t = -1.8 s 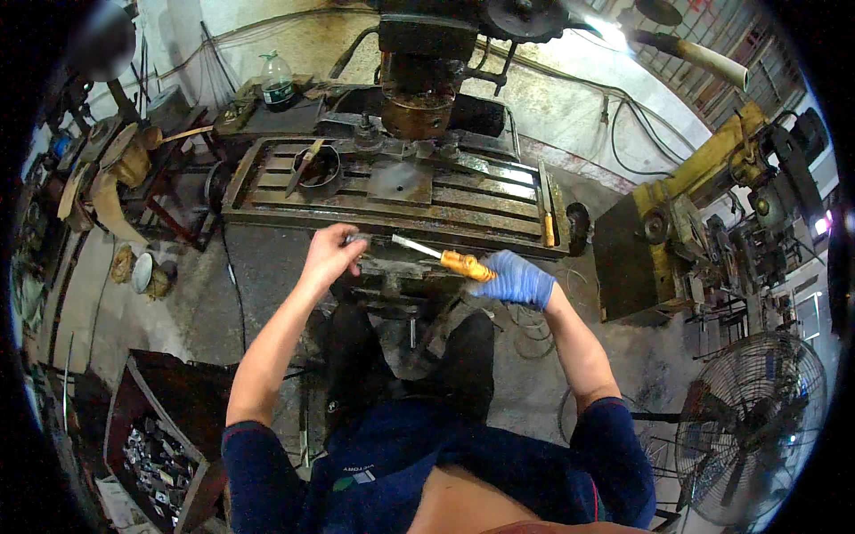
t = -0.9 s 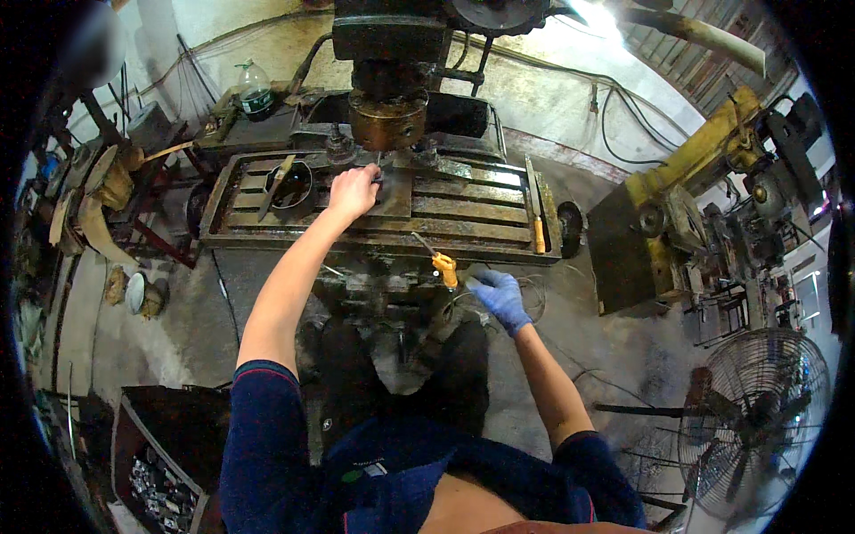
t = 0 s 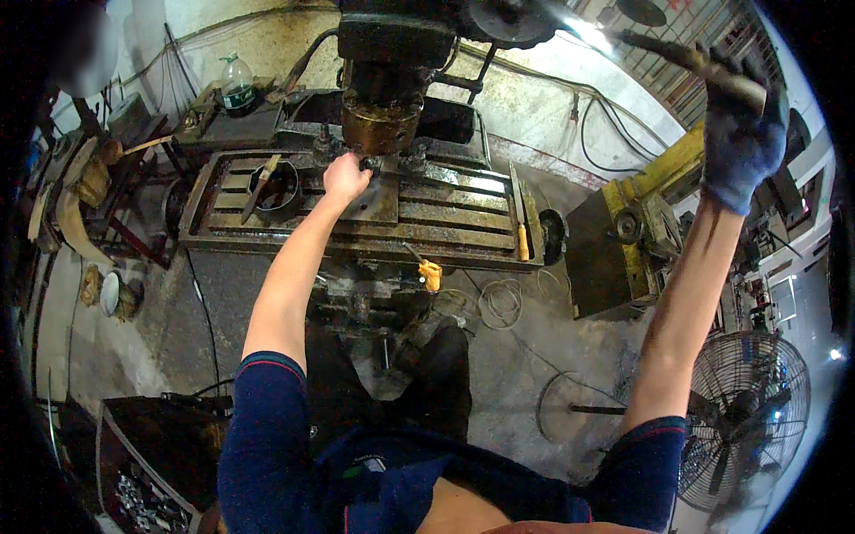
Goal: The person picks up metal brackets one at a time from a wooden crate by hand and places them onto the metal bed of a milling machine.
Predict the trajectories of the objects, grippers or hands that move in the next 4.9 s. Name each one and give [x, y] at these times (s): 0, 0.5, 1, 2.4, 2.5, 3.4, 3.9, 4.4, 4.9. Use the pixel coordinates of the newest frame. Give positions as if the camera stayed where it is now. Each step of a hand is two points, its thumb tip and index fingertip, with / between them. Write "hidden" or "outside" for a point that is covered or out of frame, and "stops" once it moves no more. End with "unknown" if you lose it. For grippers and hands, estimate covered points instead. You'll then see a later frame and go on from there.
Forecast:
wooden-handled brush: [261, 187] [261, 187] [261, 187] [264, 190] [265, 190] [296, 198] [353, 170] [319, 181] [263, 187]
long machine feed lever with pipe handle: [697, 63] [617, 130] [613, 135] [614, 125] [615, 124] [621, 133] [614, 136] [597, 139] [580, 138]
left hand: [368, 175]/[357, 167] [367, 174]/[356, 168] [366, 172]/[355, 165] [253, 202]/[255, 192] [255, 203]/[257, 193] [274, 205]/[279, 203] [342, 175]/[340, 173] [298, 189]/[300, 185] [259, 211]/[253, 195]
right hand: [754, 99]/[745, 73] [691, 215]/[663, 206] [673, 207]/[651, 187] [677, 200]/[656, 181] [677, 199]/[656, 179] [678, 195]/[655, 179] [669, 204]/[646, 189] [646, 217]/[625, 193] [627, 224]/[608, 201]

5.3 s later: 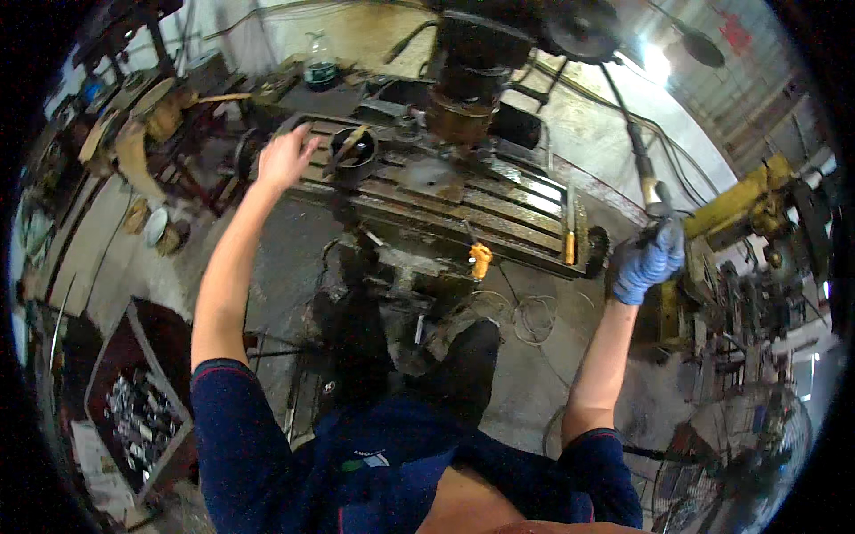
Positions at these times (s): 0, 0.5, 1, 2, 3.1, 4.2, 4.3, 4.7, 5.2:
yellow air blow gun: [480, 254] [480, 254] [480, 254] [480, 254] [470, 254] [466, 208] [471, 188] [460, 270] [503, 250]
long machine feed lever with pipe handle: [636, 142] [653, 143] [666, 140] [731, 95] stops
small metal bracket: hidden hidden hidden hidden hidden [388, 340] [389, 332] [365, 289] [422, 222]
left hand: [319, 141]/[309, 129] [119, 307]/[114, 289] [180, 373]/[173, 351] unknown
right hand: [669, 224]/[658, 205] [694, 210]/[686, 191] [708, 199]/[701, 176] [654, 235]/[653, 231] [479, 271]/[481, 273] [471, 228]/[487, 232] [470, 209]/[487, 213] [466, 299]/[482, 292] [492, 278]/[498, 274]

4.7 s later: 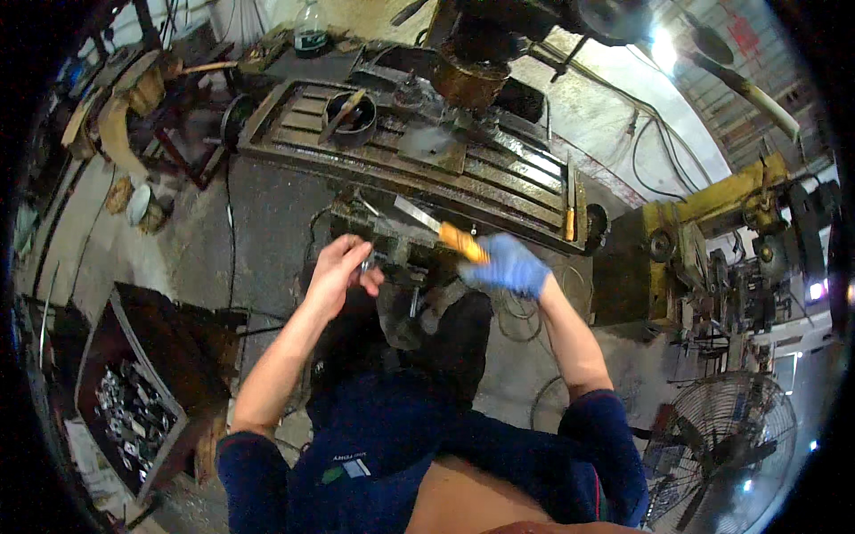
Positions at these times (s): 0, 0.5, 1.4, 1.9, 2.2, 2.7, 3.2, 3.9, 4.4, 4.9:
yellow air blow gun: [457, 239] [501, 218] [480, 227] stops
long machine feed lever with pipe handle: [741, 87] [741, 87] [741, 87] [741, 87] [752, 77] [677, 115] [672, 125] [661, 137] [655, 130] [661, 124]
small metal bracket: [366, 263] [414, 189] [441, 125] [442, 120] stops
left hand: [366, 245]/[369, 251] [414, 201]/[409, 190] [437, 135]/[437, 127] [437, 124]/[429, 113] [443, 123]/[435, 111] [438, 124]/[428, 114] [424, 124]/[415, 118] [224, 110]/[219, 107] [119, 225]/[121, 208] [158, 377]/[150, 361]
right hand: [464, 269]/[479, 261] [490, 247]/[495, 243] [522, 291]/[526, 285] [638, 227]/[644, 214] unknown

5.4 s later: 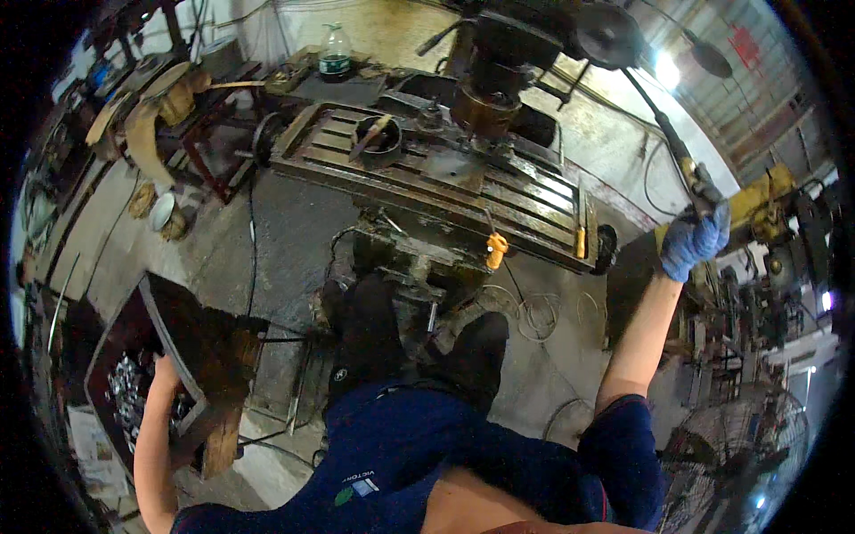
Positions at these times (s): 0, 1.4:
left hand: [190, 389]/[185, 362] [127, 338]/[126, 326]
right hand: [710, 201]/[703, 186] [538, 258]/[530, 258]

